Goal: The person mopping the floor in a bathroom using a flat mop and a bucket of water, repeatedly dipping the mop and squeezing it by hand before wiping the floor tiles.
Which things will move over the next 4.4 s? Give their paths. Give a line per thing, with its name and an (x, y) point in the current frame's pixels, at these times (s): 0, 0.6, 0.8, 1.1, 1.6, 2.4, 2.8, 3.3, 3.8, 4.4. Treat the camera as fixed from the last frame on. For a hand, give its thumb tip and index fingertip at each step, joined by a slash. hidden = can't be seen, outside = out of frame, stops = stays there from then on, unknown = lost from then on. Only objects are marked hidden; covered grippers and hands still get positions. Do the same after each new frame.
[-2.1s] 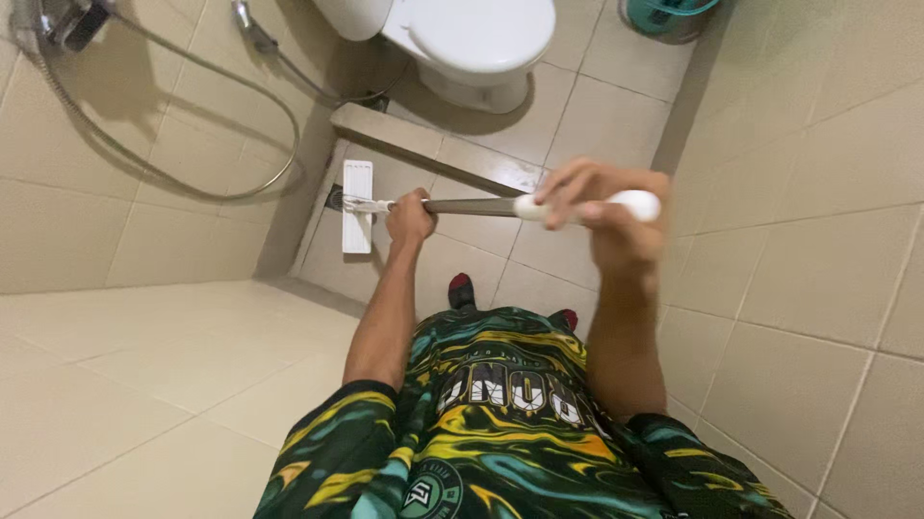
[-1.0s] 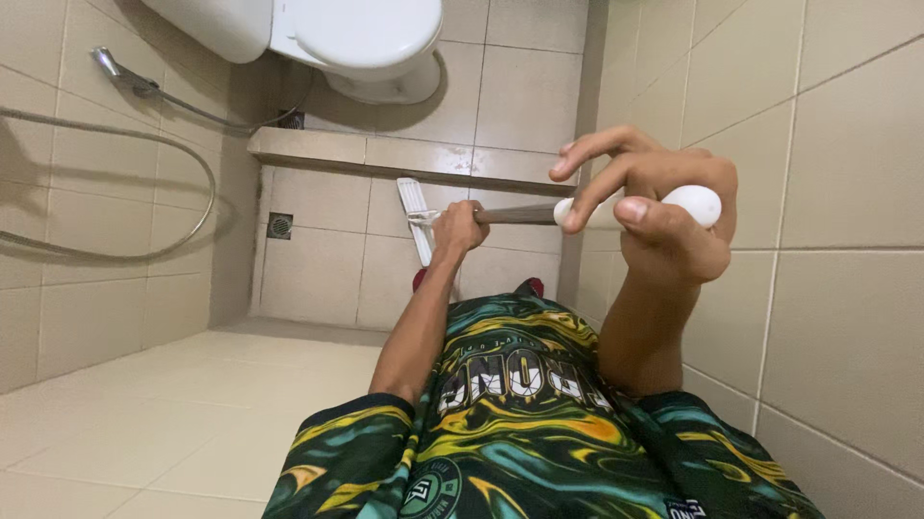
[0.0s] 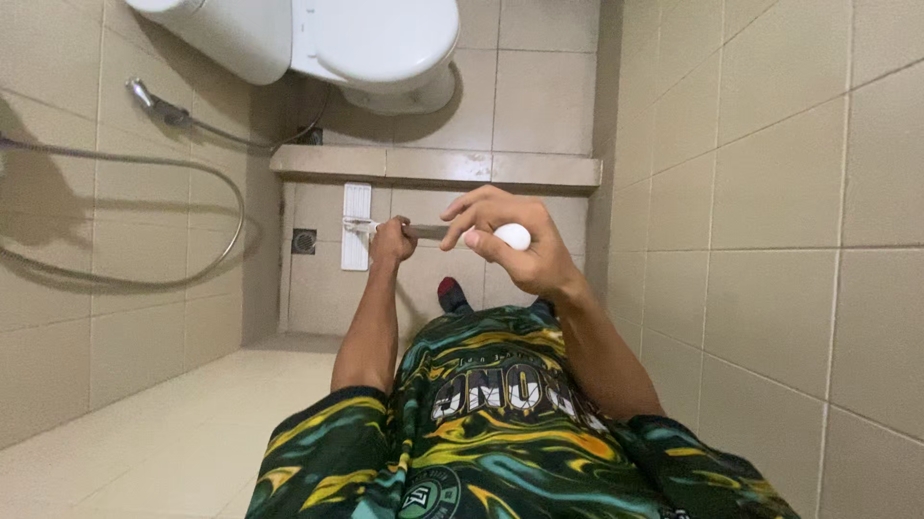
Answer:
flat mop with white head and metal handle: (420, 231) (522, 270) (587, 294) (652, 312) (715, 331) (620, 190) (580, 200) (588, 238) (586, 221) (588, 196)
left hand: (409, 232)/(406, 222) (505, 259)/(504, 249) (560, 276)/(556, 271) (610, 292)/(606, 289) (640, 305)/(639, 291) (607, 184)/(592, 167) (593, 241)/(580, 213) (586, 267)/(581, 253) (591, 252)/(586, 242) (593, 235)/(586, 207)
right hand: (470, 239)/(492, 255) (642, 324)/(654, 347) (790, 376)/(784, 401) (892, 418)/(873, 435) outside (686, 289)/(710, 291) (595, 307)/(584, 300) (610, 359)/(584, 351) (609, 325)/(604, 332) (609, 298)/(609, 301)

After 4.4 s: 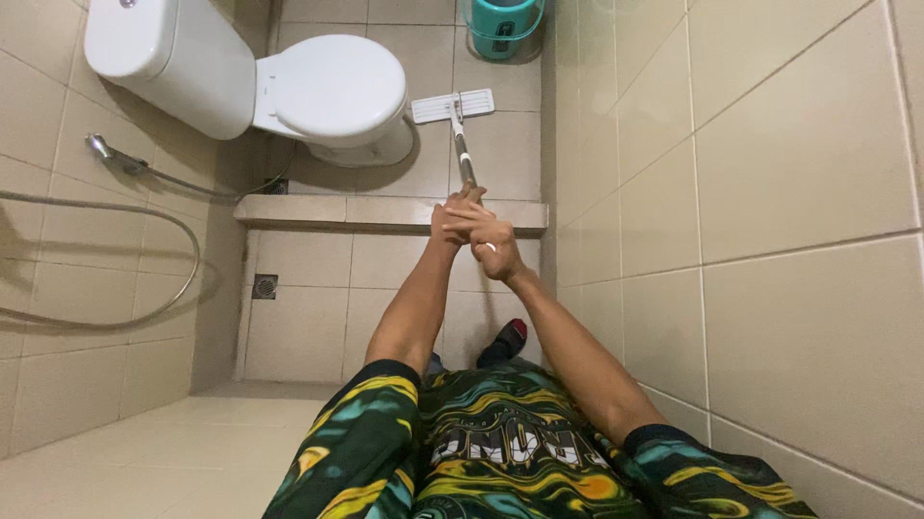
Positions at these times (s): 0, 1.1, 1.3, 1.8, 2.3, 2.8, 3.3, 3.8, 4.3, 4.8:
flat mop with white head and metal handle: (466, 170) (480, 92) (478, 72) outside outside outside (453, 20) outside outside outside
left hand: (490, 215)/(483, 192) (509, 141)/(499, 137) (503, 127)/(495, 125) (485, 60)/(480, 55) (467, 38)/(466, 35) (482, 56)/(475, 55) (484, 79)/(479, 84) (461, 43)/(458, 45) outside outside
right hand: (480, 249)/(483, 254) (508, 156)/(510, 164) (502, 138)/(506, 147) (477, 29)/(480, 61) (458, 13)/(461, 34) (474, 49)/(477, 63) (473, 93)/(466, 104) (449, 51)/(444, 61) outside outside

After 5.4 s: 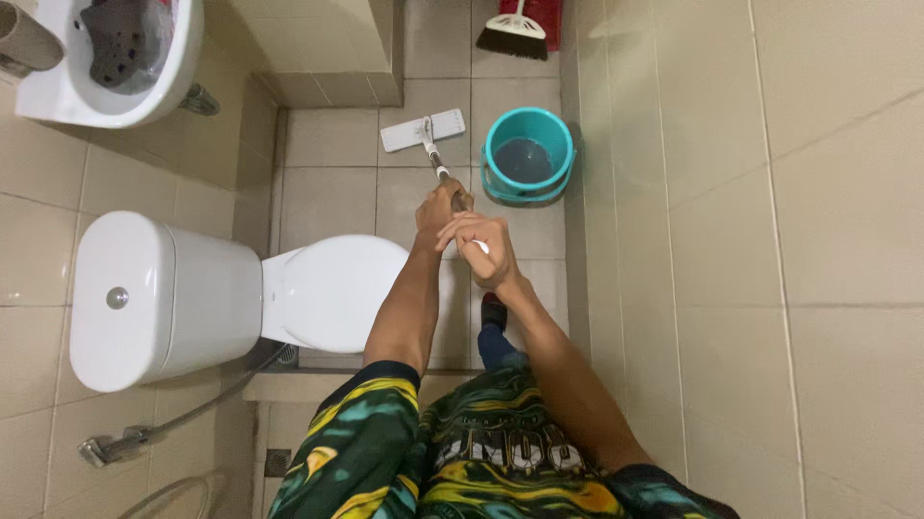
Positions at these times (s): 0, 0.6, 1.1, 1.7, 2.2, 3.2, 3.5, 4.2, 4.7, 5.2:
flat mop with white head and metal handle: (443, 176) (446, 342) (463, 436) outside outside outside outside (593, 515) outside (353, 507)
left hand: (469, 202)/(461, 198) (467, 351)/(459, 348) (488, 412)/(483, 403) (543, 490)/(522, 477) outside (531, 452)/(527, 447) (599, 459)/(585, 456) (590, 449)/(580, 446) (457, 451)/(451, 454) (390, 434)/(387, 436)
right hand: (466, 252)/(467, 260) (440, 461)/(428, 456) outside outside unknown

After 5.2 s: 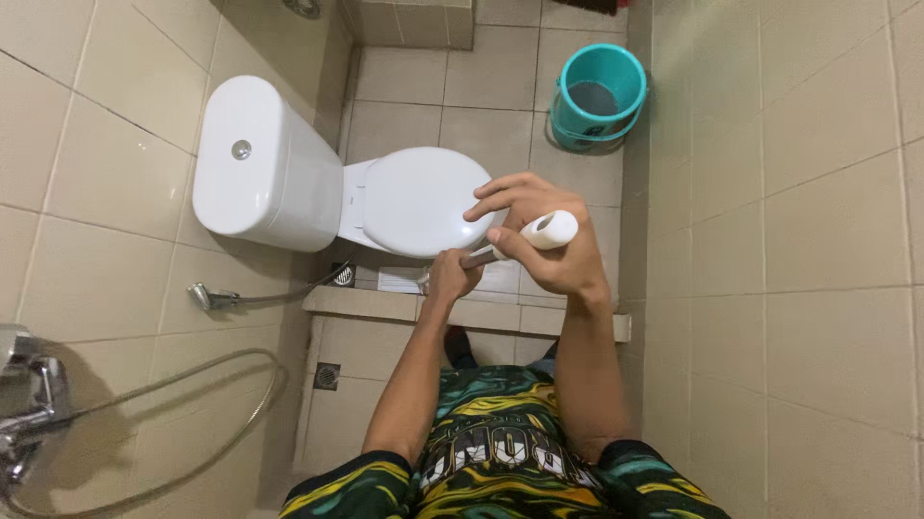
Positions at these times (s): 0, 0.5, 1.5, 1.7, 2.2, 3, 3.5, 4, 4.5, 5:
flat mop with white head and metal handle: (472, 259) (573, 273) (658, 226) (662, 193) (683, 187) (666, 223) (673, 243) (624, 220) (599, 191) (622, 225)
left hand: (479, 259)/(473, 265) (565, 279)/(549, 283) (649, 233)/(639, 233) (647, 212)/(638, 208) (661, 203)/(647, 202) (646, 240)/(632, 250) (651, 251)/(634, 260) (624, 217)/(610, 218) (602, 205)/(591, 204) (609, 226)/(598, 235)
right hand: (493, 236)/(506, 249) (648, 259)/(662, 272) (778, 269)/(773, 263) (734, 225)/(731, 231) (790, 103)/(774, 114) (746, 96)/(720, 110) (736, 171)/(744, 195) (708, 234)/(706, 241) (647, 217)/(639, 223) (690, 173)/(691, 196)

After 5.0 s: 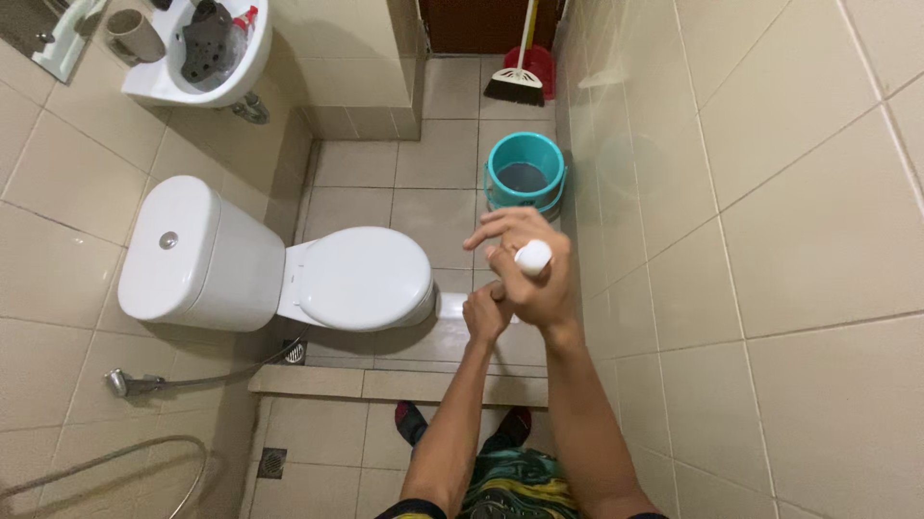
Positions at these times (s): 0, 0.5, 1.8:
flat mop with white head and metal handle: (497, 291) (506, 305) (533, 358)
left hand: (512, 287)/(506, 295) (515, 314)/(510, 325) (549, 354)/(540, 362)
right hand: (494, 253)/(498, 273) (497, 234)/(505, 255) (528, 349)/(542, 357)

